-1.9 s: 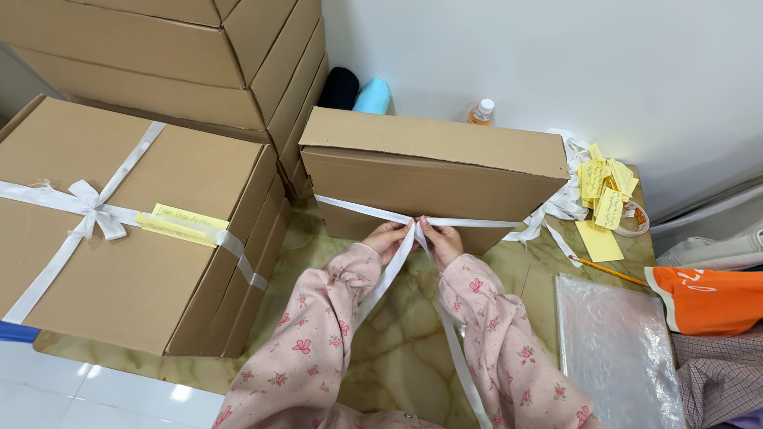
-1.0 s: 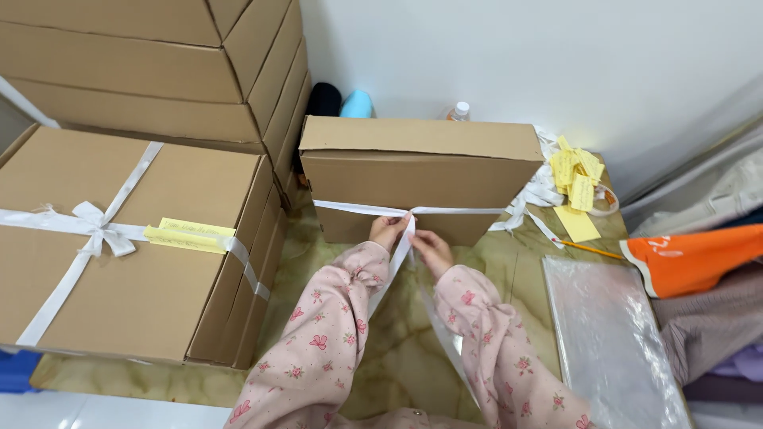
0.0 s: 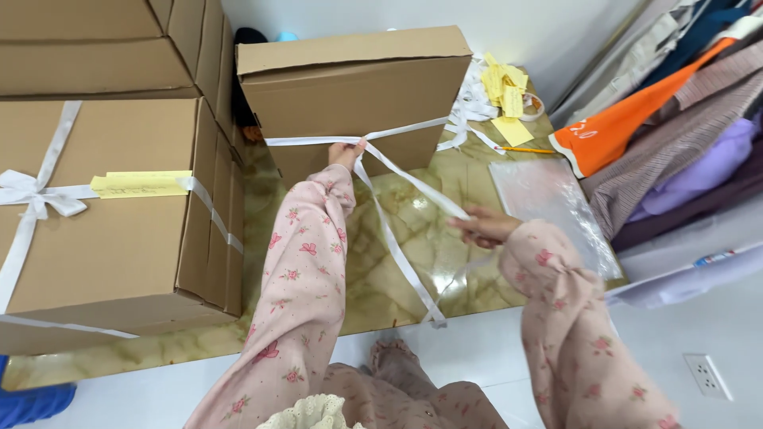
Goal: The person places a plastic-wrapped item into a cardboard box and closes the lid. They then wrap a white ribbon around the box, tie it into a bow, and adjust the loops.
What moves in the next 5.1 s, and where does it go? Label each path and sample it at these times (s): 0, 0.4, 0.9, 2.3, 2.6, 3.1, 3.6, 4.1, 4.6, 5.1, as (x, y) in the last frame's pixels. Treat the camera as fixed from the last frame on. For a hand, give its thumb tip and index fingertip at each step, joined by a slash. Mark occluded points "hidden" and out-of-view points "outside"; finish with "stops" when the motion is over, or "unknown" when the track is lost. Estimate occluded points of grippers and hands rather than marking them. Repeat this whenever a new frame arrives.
long white ribbon: (364, 145) (370, 145) (372, 160) (360, 148) (362, 144) (357, 144) (358, 142) (359, 141) (373, 144) (372, 139)
left hand: (370, 135)/(365, 140) (376, 139)/(371, 143) (373, 147)/(369, 148) (360, 142)/(356, 140) (362, 134)/(354, 143) (358, 134)/(346, 147) (359, 132)/(346, 144) (363, 131)/(350, 142) (303, 160)/(295, 166) (370, 152)/(366, 154)
right hand: (452, 222)/(456, 226) (485, 228)/(494, 199) (383, 164)/(387, 156) (364, 151)/(377, 143) (375, 144)/(384, 139) (377, 150)/(379, 146) (364, 141)/(363, 148) (359, 137)/(363, 145) (372, 137)/(376, 143) (370, 132)/(374, 139)

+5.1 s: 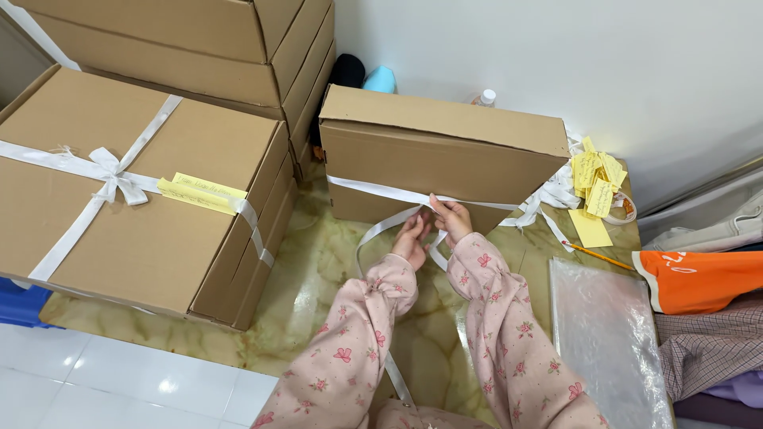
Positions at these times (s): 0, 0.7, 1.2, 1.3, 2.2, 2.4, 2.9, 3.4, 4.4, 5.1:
left hand: (422, 214)/(418, 211) (401, 196)/(401, 196) (438, 163)/(438, 162) (446, 145)/(442, 147) (455, 115)/(447, 118) (454, 111)/(446, 116) (451, 94)/(449, 105) (453, 116)/(455, 108) (457, 162)/(451, 93) (459, 166)/(449, 101)
right hand: (429, 196)/(430, 203) (425, 195)/(427, 202) (419, 202)/(419, 205) (414, 205)/(414, 204) (420, 210)/(422, 210) (424, 213)/(428, 211) (418, 222)/(410, 222) (417, 223)/(408, 222) (414, 230)/(405, 228) (420, 249)/(410, 243)

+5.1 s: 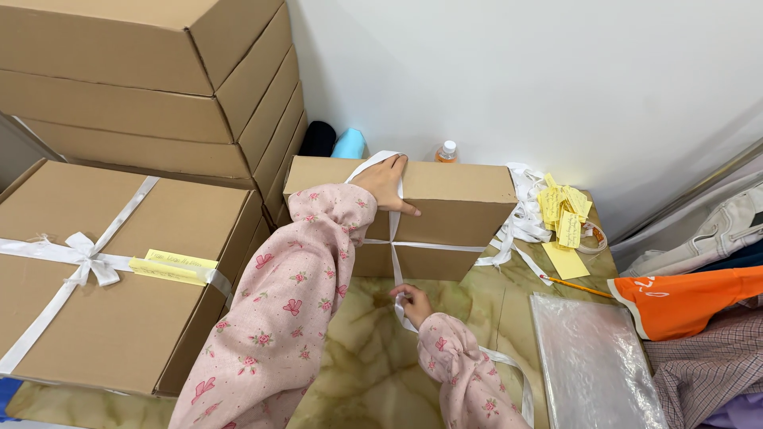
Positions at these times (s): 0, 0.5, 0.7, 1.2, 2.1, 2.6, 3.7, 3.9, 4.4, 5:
brown cardboard box: (401, 216) (401, 222) (389, 218) (396, 209) (397, 243) (381, 330) (397, 304) (399, 295) stops
long white ribbon: (392, 243) (394, 254) (389, 255) (375, 262) (366, 293) (400, 282) (400, 290) (404, 288) (397, 282) (396, 280)
left hand: (419, 218)/(405, 159) (418, 231)/(408, 172) (406, 232)/(388, 171) (339, 239)/(313, 189) (320, 291)/(315, 209) (321, 358)/(353, 294) (387, 374)/(385, 332) (388, 321)/(389, 299) (401, 243)/(410, 236) (399, 217)/(400, 212)
right hand: (400, 299)/(389, 294) (401, 313)/(389, 306) (421, 306)/(410, 299) (469, 277)/(457, 279) (486, 266)/(474, 268) (456, 270)/(449, 271) (419, 241)/(428, 244) (428, 248)/(436, 250) (432, 245)/(434, 243) (394, 272)/(391, 271)

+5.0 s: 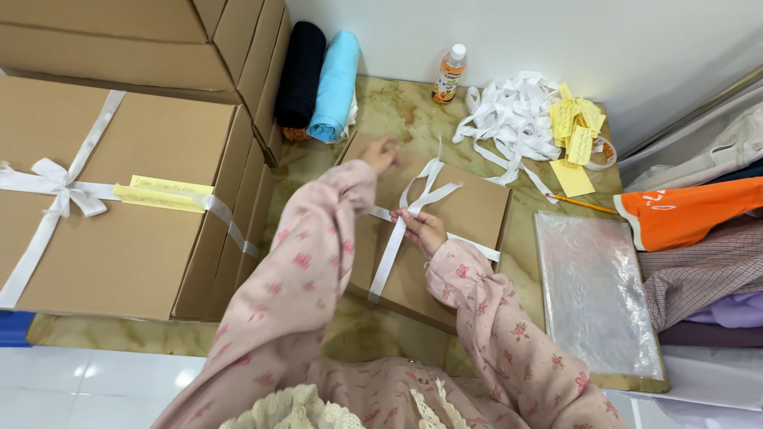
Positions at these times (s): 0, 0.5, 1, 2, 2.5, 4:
brown cardboard box: (417, 230) (417, 230) (393, 243) (399, 242) (399, 234) (397, 236)
long white ribbon: (403, 218) (400, 224) (389, 231) (410, 237) (406, 231) (402, 226)
left hand: (402, 150)/(403, 143) (386, 271)/(389, 265) (395, 277)/(396, 277) (404, 222)/(410, 221) (413, 206)/(418, 216) (404, 193)/(409, 205)
right hand: (401, 210)/(397, 209) (399, 213)/(396, 211) (386, 217)/(383, 217) (417, 235)/(415, 232) (394, 265)/(393, 262) (413, 195)/(414, 198)

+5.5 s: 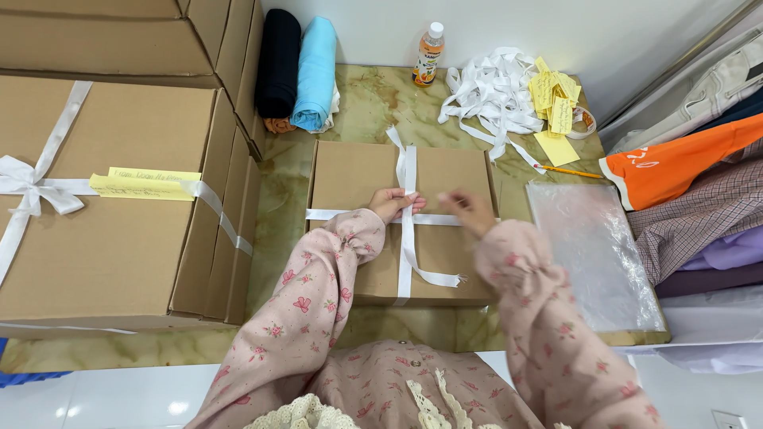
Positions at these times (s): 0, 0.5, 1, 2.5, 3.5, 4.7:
left hand: (418, 194)/(420, 196) (417, 198)/(415, 197) (415, 200)/(416, 197) (413, 204)/(405, 199) (399, 205)/(396, 201) (374, 213)/(376, 202)
right hand: (442, 197)/(445, 199) (406, 221)/(409, 225) (411, 220)/(404, 218) (430, 218)/(438, 207) (421, 216)/(428, 212) (429, 228)/(409, 227)

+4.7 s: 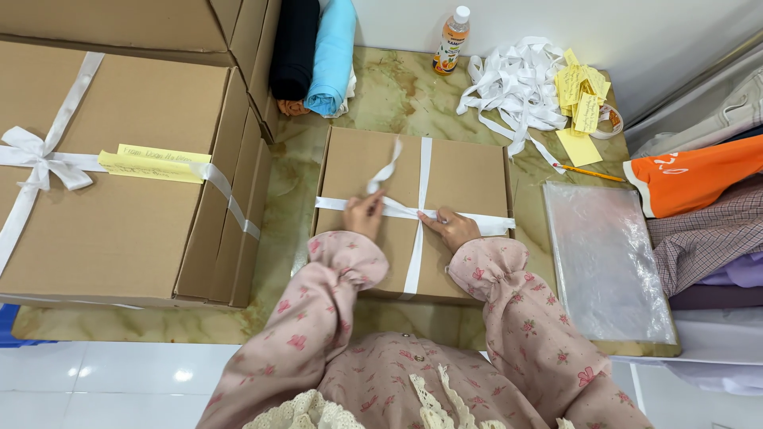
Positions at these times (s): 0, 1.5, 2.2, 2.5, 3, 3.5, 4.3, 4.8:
left hand: (382, 200)/(385, 190) (411, 214)/(402, 200) (430, 150)/(434, 136) (425, 147)/(427, 136) (423, 171)/(434, 157) (428, 177)/(431, 158) (406, 218)/(395, 206) (404, 226)/(390, 244)

